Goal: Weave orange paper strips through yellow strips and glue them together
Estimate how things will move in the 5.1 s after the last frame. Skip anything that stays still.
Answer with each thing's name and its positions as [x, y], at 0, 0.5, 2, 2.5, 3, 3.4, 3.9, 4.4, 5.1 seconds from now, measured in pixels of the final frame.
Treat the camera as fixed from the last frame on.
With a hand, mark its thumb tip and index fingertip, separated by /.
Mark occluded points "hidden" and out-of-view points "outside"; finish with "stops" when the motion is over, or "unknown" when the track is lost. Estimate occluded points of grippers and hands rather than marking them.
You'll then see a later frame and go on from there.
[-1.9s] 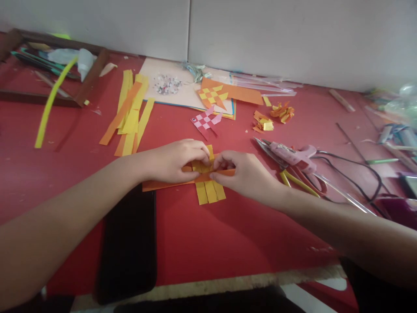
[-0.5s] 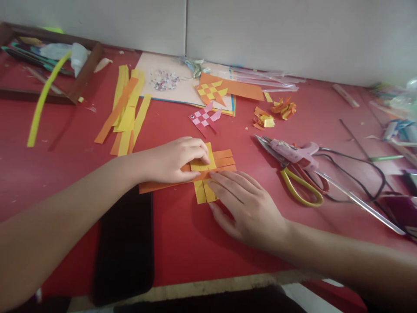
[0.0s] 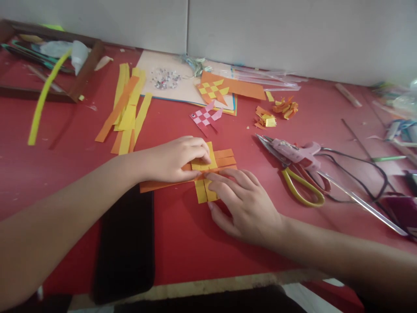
pink hot glue gun: [297, 154] [297, 154] [296, 156] [278, 163] [248, 174] [239, 188] [241, 187] [238, 173] [255, 155]
left hand: [204, 173]/[208, 167] [203, 172]/[208, 168] [193, 170]/[209, 168] [191, 167]/[209, 169] [197, 175]/[212, 168] [189, 173]/[209, 168] stops
right hand: [214, 202]/[208, 191] [218, 201]/[210, 192] [314, 154]/[294, 145] unknown

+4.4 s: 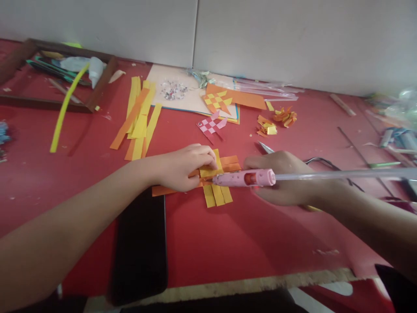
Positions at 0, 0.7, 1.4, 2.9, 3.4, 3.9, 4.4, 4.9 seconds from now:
pink hot glue gun: [245, 178] [262, 163] [259, 167] [288, 165] [299, 157] stops
left hand: [197, 178]/[217, 175] [197, 177]/[217, 176] [199, 178]/[219, 175] [196, 176]/[216, 174] [205, 173]/[216, 174] [206, 172]/[215, 172] [200, 171]/[210, 167] [198, 171]/[211, 170]
right hand: [256, 181]/[263, 180] [279, 170]/[275, 178] [278, 173]/[280, 180] [313, 165]/[286, 156] [319, 137]/[295, 136] [221, 158]/[213, 141] [227, 162]/[222, 145] [229, 170]/[222, 170]

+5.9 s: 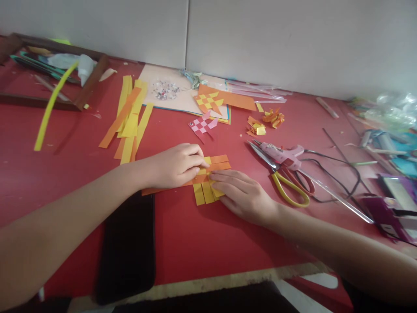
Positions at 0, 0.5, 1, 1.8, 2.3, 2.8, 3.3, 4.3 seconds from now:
left hand: [200, 168]/[207, 168] [200, 169]/[207, 168] [199, 169]/[207, 169] [200, 171]/[208, 170] [200, 171]/[207, 170] [200, 172]/[207, 172] [194, 158]/[195, 142] [198, 173]/[203, 171]
right hand: [221, 192]/[212, 189] [218, 202]/[212, 193] [219, 203]/[213, 188] [222, 201]/[212, 190] [224, 199]/[211, 192] [212, 190]/[209, 189] stops

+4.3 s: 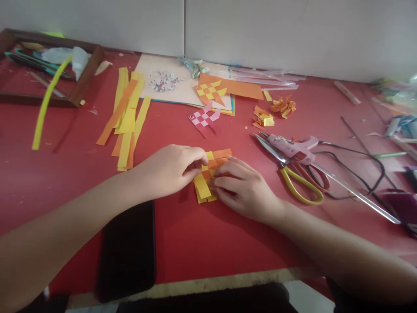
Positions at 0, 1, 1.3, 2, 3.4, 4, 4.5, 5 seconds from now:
orange and yellow paper strip weave: [206, 174] [205, 173] [205, 173] [206, 173] [208, 173] [221, 160] [268, 142] [278, 147]
left hand: [199, 169]/[204, 167] [198, 169]/[201, 167] [198, 166]/[200, 161] [197, 156]/[200, 159] [212, 167]/[207, 162] [229, 157]/[223, 142] [274, 139]/[271, 136] [253, 142]/[284, 116]
right hand: [216, 186]/[212, 187] [217, 187]/[202, 182] [217, 187]/[199, 177] [214, 188]/[199, 181] [236, 163]/[239, 142] [276, 149]/[263, 125] [267, 157]/[270, 142] [285, 161]/[294, 147]

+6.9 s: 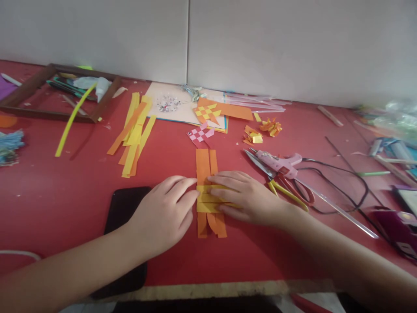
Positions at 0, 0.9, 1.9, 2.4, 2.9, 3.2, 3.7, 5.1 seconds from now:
left hand: [191, 205]/[199, 195] [192, 202]/[187, 203] [204, 200]/[205, 185] [204, 201]/[206, 186] [198, 198]/[205, 184] [201, 197]/[204, 188] [201, 198]/[205, 190] [201, 197]/[206, 185]
right hand: [220, 206]/[208, 193] [215, 202]/[204, 195] [220, 188]/[212, 182] [221, 188]/[212, 182] [219, 199]/[215, 186] [214, 215]/[210, 196] [218, 184]/[212, 182] [217, 181]/[209, 178]

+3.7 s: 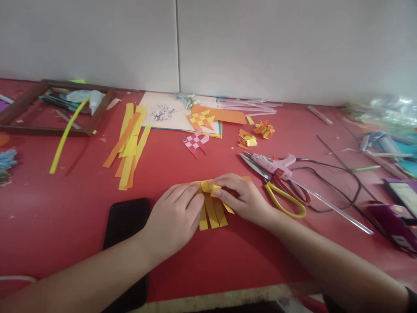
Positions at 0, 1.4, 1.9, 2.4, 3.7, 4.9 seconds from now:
right hand: [215, 191]/[210, 189] [214, 187]/[206, 185] [205, 178]/[207, 172] [208, 175]/[210, 177] [206, 171]/[205, 148] [219, 211]/[213, 193]

